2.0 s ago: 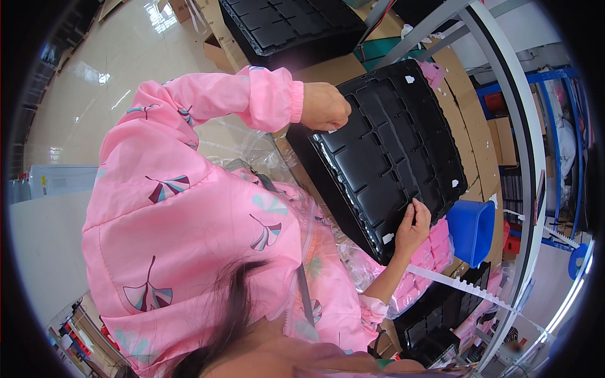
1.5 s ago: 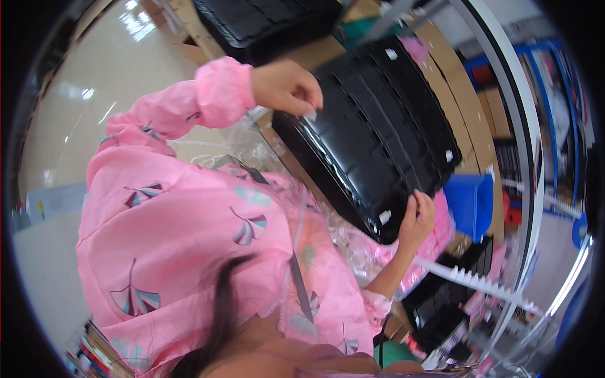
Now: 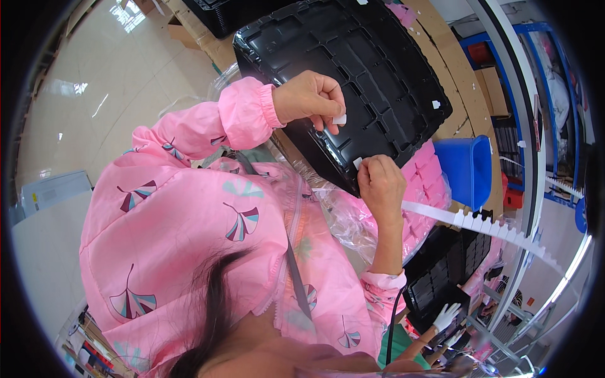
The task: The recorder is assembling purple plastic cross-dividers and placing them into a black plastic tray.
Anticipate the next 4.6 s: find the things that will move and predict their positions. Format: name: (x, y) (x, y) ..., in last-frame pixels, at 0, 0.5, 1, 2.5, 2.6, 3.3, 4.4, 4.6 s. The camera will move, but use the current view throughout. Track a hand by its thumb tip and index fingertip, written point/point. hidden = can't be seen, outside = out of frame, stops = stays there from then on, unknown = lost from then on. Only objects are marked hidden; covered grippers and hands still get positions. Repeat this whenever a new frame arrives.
small white tape backing: (339, 119) (354, 119) hidden hidden hidden hidden hidden hidden
small white tape backing: (357, 163) (378, 146) hidden hidden hidden hidden hidden hidden
small white tape backing: (436, 104) (436, 104) (436, 104) (434, 109) (434, 109) (434, 107) (429, 106) (394, 82)
left hand: (344, 111)/(340, 110) (360, 111)/(357, 116) (386, 84)/(383, 94) (383, 76)/(375, 86) (383, 76)/(375, 86) (381, 74)/(373, 84) (382, 76)/(376, 87) (382, 69)/(379, 87)
right hand: (366, 166)/(368, 165) (380, 159)/(383, 156) (422, 99)/(423, 96) (440, 111)/(439, 113) (440, 111)/(439, 113) (440, 111)/(440, 114) (432, 114)/(432, 115) (403, 96)/(404, 95)

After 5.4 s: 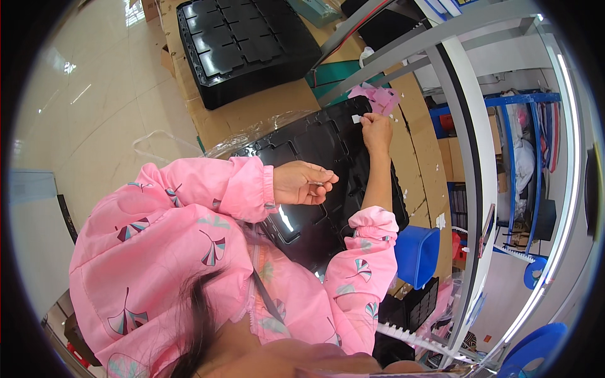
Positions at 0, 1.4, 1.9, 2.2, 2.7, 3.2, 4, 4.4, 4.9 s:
pink sheet with cross-shaped cutouts: hidden hidden hidden hidden (355, 280) (346, 278) (363, 269) (378, 284) (378, 279)
small white tape backing: (356, 119) (353, 118) (345, 160) hidden hidden hidden hidden hidden hidden
left hand: (330, 172)/(334, 179) (325, 170)/(331, 176) (329, 144)/(334, 166) (369, 190)/(368, 198) (445, 256)/(442, 255) (430, 255)/(432, 255) (394, 257)/(393, 249) (393, 278)/(397, 258) (400, 280)/(398, 262)
right hand: (364, 117)/(366, 115) (359, 119)/(359, 121) (351, 166)/(352, 166) (379, 207)/(382, 201) (370, 289)/(372, 287) (378, 258)/(380, 259) (387, 266)/(386, 266) (411, 294)/(409, 292) (404, 287)/(404, 287)

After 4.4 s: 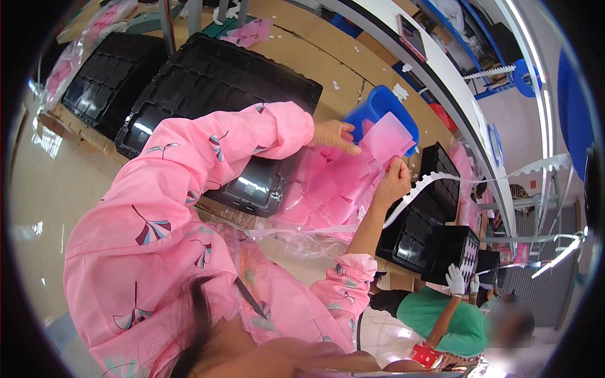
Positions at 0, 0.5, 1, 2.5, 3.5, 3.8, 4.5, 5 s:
pink sheet with cross-shaped cutouts: (350, 170) (348, 167) (367, 163) (235, 95) (208, 109) (205, 111) (206, 112) (212, 115)
left hand: (355, 150)/(352, 133) (361, 146)/(354, 135) (342, 140)/(340, 133) (184, 67)/(191, 71) (160, 85)/(166, 86) (160, 86)/(166, 88) (151, 98)/(157, 75) (159, 104)/(167, 73)
right hand: (395, 157)/(392, 157) (387, 158)/(388, 159) (416, 166)/(412, 169) (309, 161)/(314, 154) (300, 209)/(306, 185) (311, 208)/(317, 190) (278, 117)/(307, 114) (293, 135)/(310, 125)

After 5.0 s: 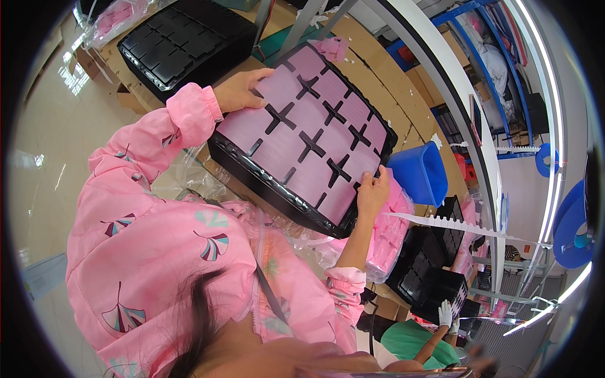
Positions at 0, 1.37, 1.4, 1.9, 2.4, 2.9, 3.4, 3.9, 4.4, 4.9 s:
left hand: (262, 103)/(273, 72) (294, 101)/(295, 82) (297, 102)/(298, 82) (312, 99)/(313, 77) (320, 95)/(317, 67) (313, 92)/(306, 62) (314, 94)/(317, 63) (314, 97)/(311, 72) (239, 172)/(254, 124) (248, 175)/(258, 129)
right hand: (367, 173)/(380, 167) (366, 152)/(378, 147) (365, 148)/(377, 144) (362, 133)/(377, 131) (364, 129)/(381, 131) (364, 134)/(382, 137) (361, 131)/(379, 131) (362, 153)/(374, 147) (317, 225)/(339, 203) (321, 216)/(342, 195)

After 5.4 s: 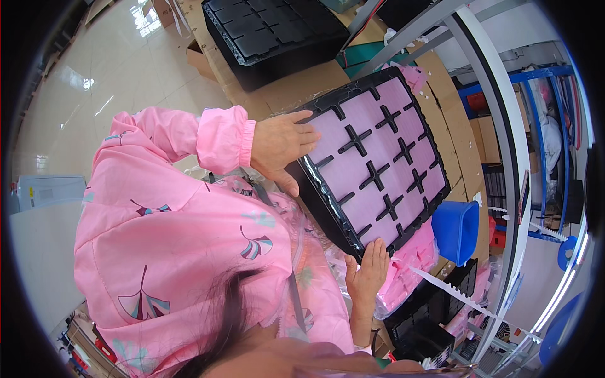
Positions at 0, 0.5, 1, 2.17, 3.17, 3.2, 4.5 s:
black plastic tray: (367, 165) (367, 165) (367, 165) (367, 165) (363, 176) (365, 177) (405, 189)
pink sheet with cross-shaped cutouts: (376, 159) (376, 159) (376, 159) (376, 159) (373, 166) (373, 166) (405, 183)
left hand: (289, 192)/(314, 140) (295, 190)/(323, 140) (296, 187)/(324, 143) (391, 123)/(395, 96) (282, 106)/(302, 98) (272, 104)/(301, 101) (324, 186)/(310, 177)
right hand: (347, 257)/(375, 241) (345, 256)/(373, 241) (347, 253)/(369, 242) (419, 192)/(429, 192) (405, 235)/(414, 227) (405, 234)/(413, 226) (440, 228)/(452, 213)

